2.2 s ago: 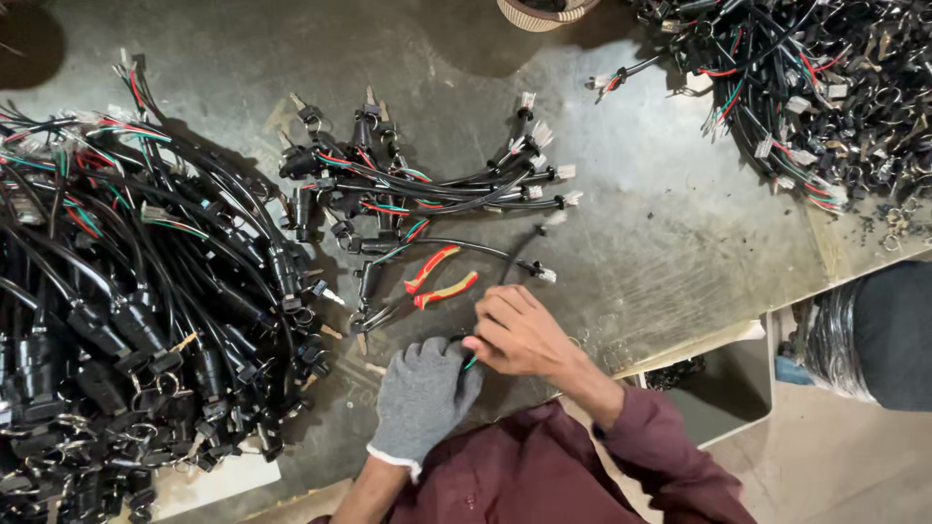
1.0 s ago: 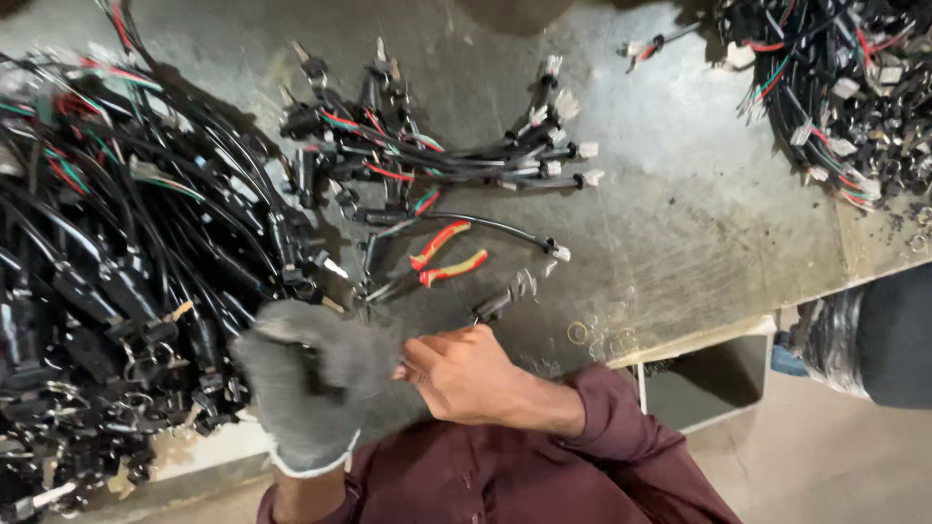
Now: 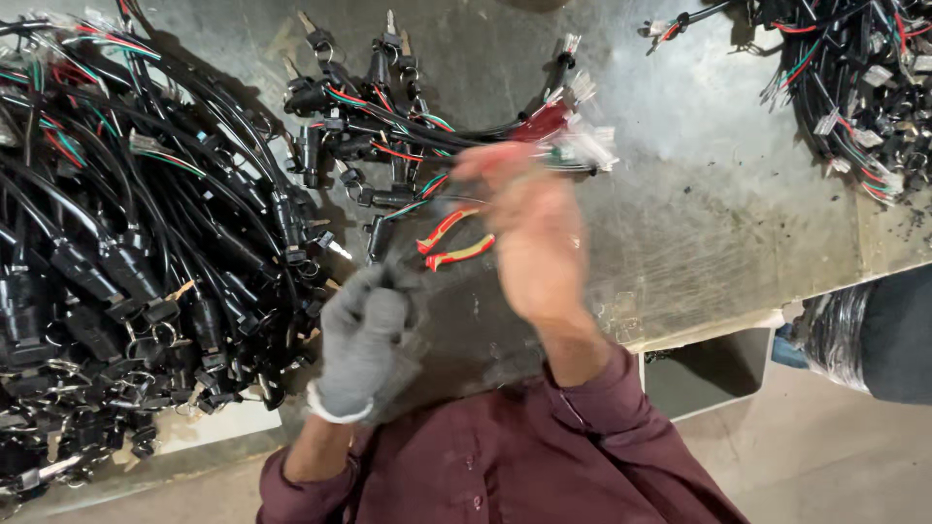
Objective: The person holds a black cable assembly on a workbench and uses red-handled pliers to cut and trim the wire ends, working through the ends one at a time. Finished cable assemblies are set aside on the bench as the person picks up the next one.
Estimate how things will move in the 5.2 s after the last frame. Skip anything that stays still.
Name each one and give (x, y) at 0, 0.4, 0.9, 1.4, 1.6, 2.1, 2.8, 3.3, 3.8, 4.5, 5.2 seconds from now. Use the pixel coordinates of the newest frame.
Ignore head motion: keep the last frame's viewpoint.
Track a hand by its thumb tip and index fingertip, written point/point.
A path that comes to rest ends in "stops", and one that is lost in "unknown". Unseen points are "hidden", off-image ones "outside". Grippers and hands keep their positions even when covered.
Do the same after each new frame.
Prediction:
red and yellow pliers: (435, 252) (435, 252) (435, 252) (435, 252) (435, 252) (435, 252) (435, 252) (486, 245) (499, 311) (491, 312) (501, 308)
black ignition switch cable assembly: (459, 204) (342, 288) (353, 339) (356, 290) (355, 283) (373, 322) (381, 244) (361, 224) (494, 218) (494, 226) (527, 217)
left hand: (388, 288)/(408, 274) (401, 302)/(402, 281) (429, 342)/(419, 273) (458, 312)/(430, 242) (453, 305)/(418, 240) (483, 335)/(487, 297) (469, 304)/(465, 297) (433, 313)/(437, 286) (474, 364)/(461, 316) (479, 344)/(443, 288) (489, 358)/(472, 293)
right hand: (551, 237)/(508, 239) (439, 304)/(423, 279) (457, 318)/(455, 287) (469, 317)/(465, 284) (470, 307)/(464, 278) (477, 316)/(491, 331) (489, 276)/(482, 257) (466, 289)/(472, 237) (478, 302)/(489, 277) (487, 322)/(484, 292) (486, 323)/(488, 294)

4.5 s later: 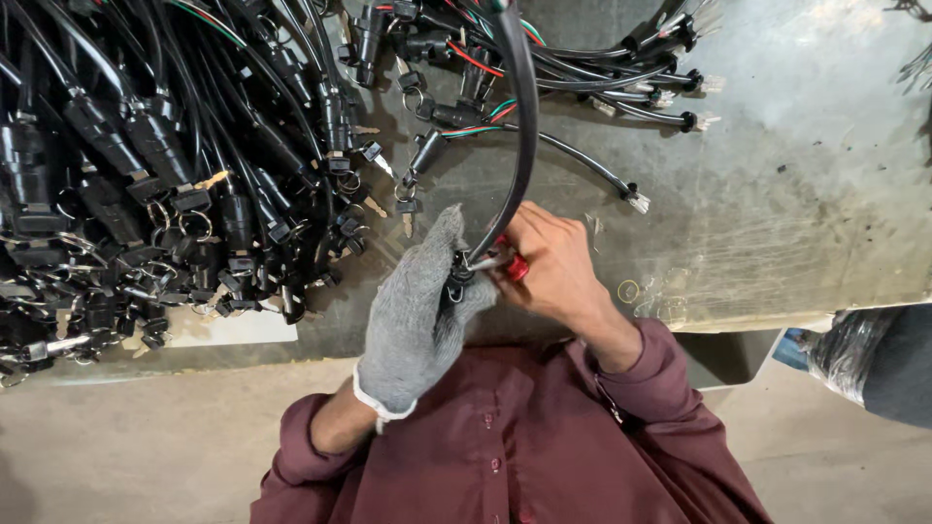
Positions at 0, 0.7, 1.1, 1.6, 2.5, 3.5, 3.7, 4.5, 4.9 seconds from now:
red and yellow pliers: (507, 258) (515, 255) (500, 249) (502, 178) stops
black ignition switch cable assembly: (526, 153) (571, 147) (548, 142) hidden hidden hidden hidden hidden hidden
black ignition switch cable assembly: (505, 128) (505, 128) (505, 128) (511, 129) (464, 305) (588, 284) (442, 135) (331, 214) (335, 228)
left hand: (480, 292)/(450, 219) (490, 310)/(484, 231) (480, 290)/(466, 212) unknown
right hand: (493, 268)/(496, 233) (490, 270)/(500, 237) (477, 263)/(488, 229) (506, 159)/(511, 138) (460, 319)/(458, 298) (861, 200)/(769, 189) (500, 221)/(468, 177) (501, 243)/(481, 202) (488, 244)/(474, 199)

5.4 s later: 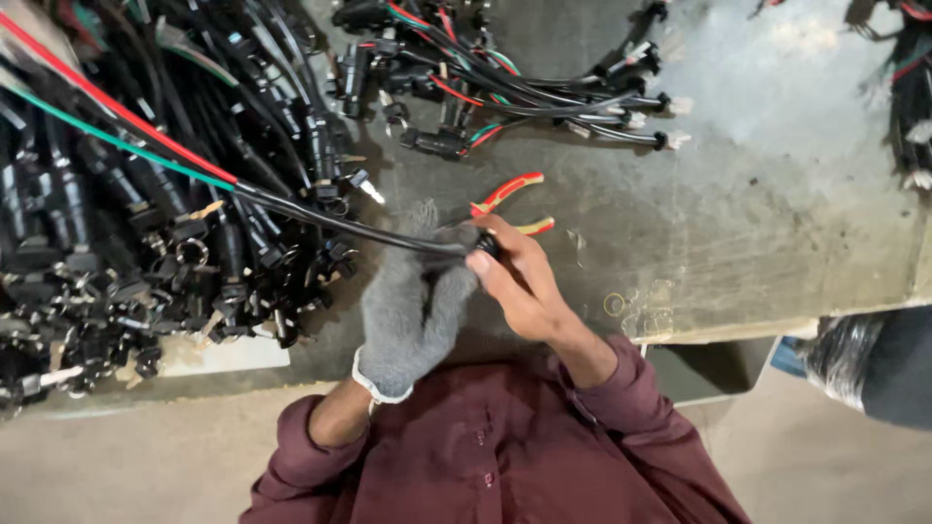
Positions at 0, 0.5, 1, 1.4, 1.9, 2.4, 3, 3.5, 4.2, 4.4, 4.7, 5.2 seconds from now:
red and yellow pliers: (495, 208) (495, 208) (495, 208) (484, 234) (497, 262) (493, 272) (503, 285) (498, 280) (507, 216) (519, 226) stops
black ignition switch cable assembly: (342, 226) (389, 241) (440, 157) (474, 165) (504, 175) (517, 200) (510, 175) (521, 191) hidden hidden hidden hidden
black ignition switch cable assembly: hidden hidden hidden hidden hidden hidden hidden hidden hidden (516, 48) (479, 207) (509, 233)
left hand: (463, 265)/(449, 226) (475, 326)/(485, 297) (459, 248)/(467, 219) (438, 268)/(448, 244) (482, 309)/(455, 229) (469, 319)/(459, 239) (461, 299)/(444, 248) (481, 328)/(477, 246) (177, 285)/(112, 228) (295, 268)/(160, 220) (386, 245)/(305, 193) (458, 287)/(473, 274)
right hand: (478, 264)/(466, 226) (460, 315)/(434, 291) (498, 230)/(495, 208) (469, 280)/(478, 221) (489, 269)/(486, 244) (461, 279)/(486, 260) (501, 284)/(510, 266) (470, 285)/(484, 265) (475, 181)/(508, 119) (491, 80)/(501, 53) (528, 187)/(505, 195) (524, 235)/(496, 215)

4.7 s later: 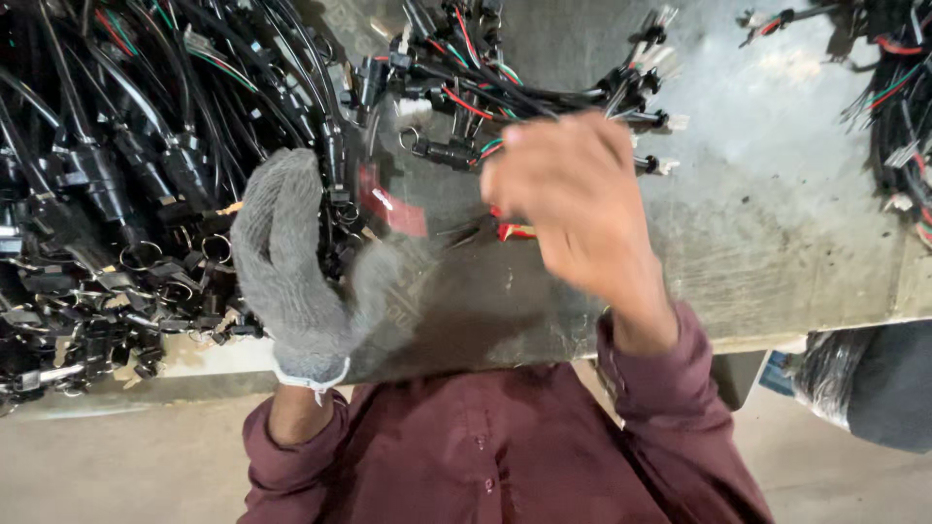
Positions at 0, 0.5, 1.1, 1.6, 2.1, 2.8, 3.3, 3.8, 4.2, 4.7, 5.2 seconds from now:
red and yellow pliers: (504, 224) (504, 224) (504, 224) (504, 224) (504, 224) (504, 224) (504, 224) (504, 224) (504, 224) (507, 231) (495, 287)
black ignition switch cable assembly: (473, 201) (501, 232) (452, 299) (608, 362) (391, 181) (348, 291) (355, 231) (364, 252) (395, 166) (444, 164) (527, 187)
left hand: (382, 232)/(307, 176) (450, 285)/(465, 274) (432, 265)/(436, 231) (564, 391)/(567, 399) (442, 260)/(449, 234) (474, 288)/(457, 252) (472, 282)/(459, 254) (474, 323)/(474, 309) (465, 269)/(464, 231) (432, 278)/(446, 249) (444, 327)/(445, 296)
right hand: (521, 183)/(499, 189) (516, 231)/(489, 212) (467, 326)/(456, 309) (842, 270)/(718, 343) (474, 264)/(455, 234) (478, 275)/(476, 248) (486, 276)/(475, 270) (467, 307)/(427, 284) (490, 238)/(484, 211) (483, 253)/(504, 220) (471, 278)/(490, 257)

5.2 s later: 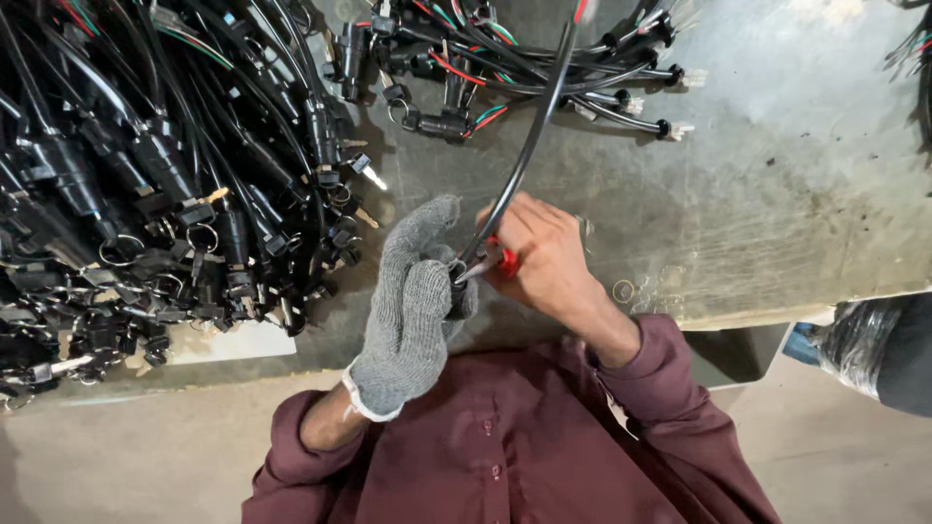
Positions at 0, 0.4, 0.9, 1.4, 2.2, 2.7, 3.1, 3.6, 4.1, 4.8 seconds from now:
red and yellow pliers: (498, 256) (495, 243) (503, 263) (504, 268) (483, 208) (489, 181) stops
black ignition switch cable assembly: (530, 146) (500, 140) (521, 148) (558, 167) (384, 207) hidden hidden hidden hidden hidden
black ignition switch cable assembly: hidden hidden hidden hidden hidden (505, 25) (480, 181) (533, 233) (439, 287) (562, 317)
left hand: (446, 300)/(447, 268) (474, 299)/(448, 211) (487, 301)/(450, 229) (452, 285)/(447, 228) (397, 277)/(358, 208) (393, 251)/(334, 182) (447, 248)/(392, 181) (498, 266)/(510, 249) (314, 247)/(374, 230) (523, 353)/(527, 330)
right hand: (474, 248)/(493, 224) (472, 257)/(485, 230) (487, 268)/(497, 238) (488, 281)/(507, 250) (466, 221)/(486, 174) (507, 31)/(504, 20) (524, 151)/(502, 156) (568, 204)/(523, 230) (457, 294)/(465, 281) (811, 236)/(684, 296)

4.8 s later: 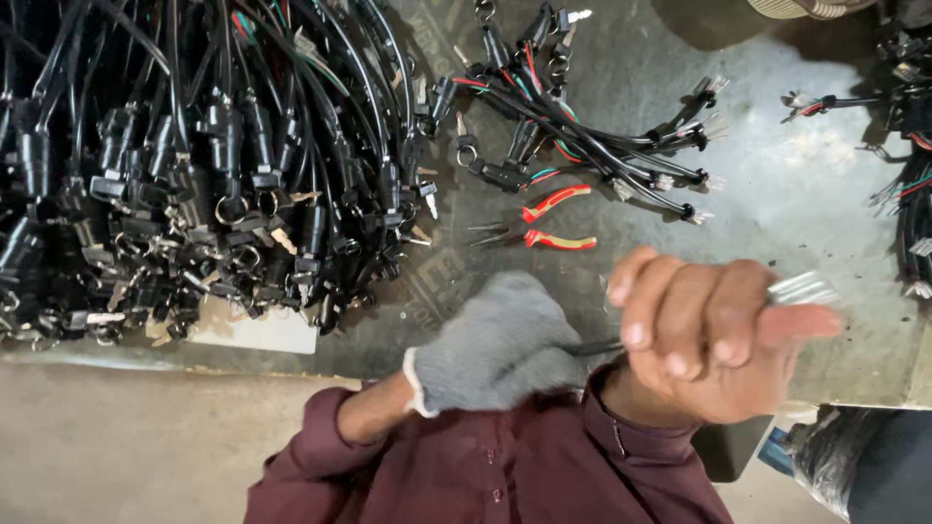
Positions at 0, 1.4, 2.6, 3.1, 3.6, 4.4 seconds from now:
red and yellow pliers: (534, 226) (534, 226) (534, 226) (534, 226) (573, 242) (515, 296)
black ignition switch cable assembly: (604, 346) (394, 259) (425, 276) (458, 182) (510, 186) (527, 203)
left hand: (557, 377)/(563, 357) (509, 307)/(494, 246) (507, 370)/(521, 340) (499, 266)/(509, 232) (482, 293)/(498, 275) (506, 334)/(486, 256)
right hand: (837, 304)/(724, 339) (519, 309)/(509, 267) (497, 341)/(465, 300) (530, 275)/(541, 236) (546, 244)/(544, 232) (502, 307)/(513, 276)

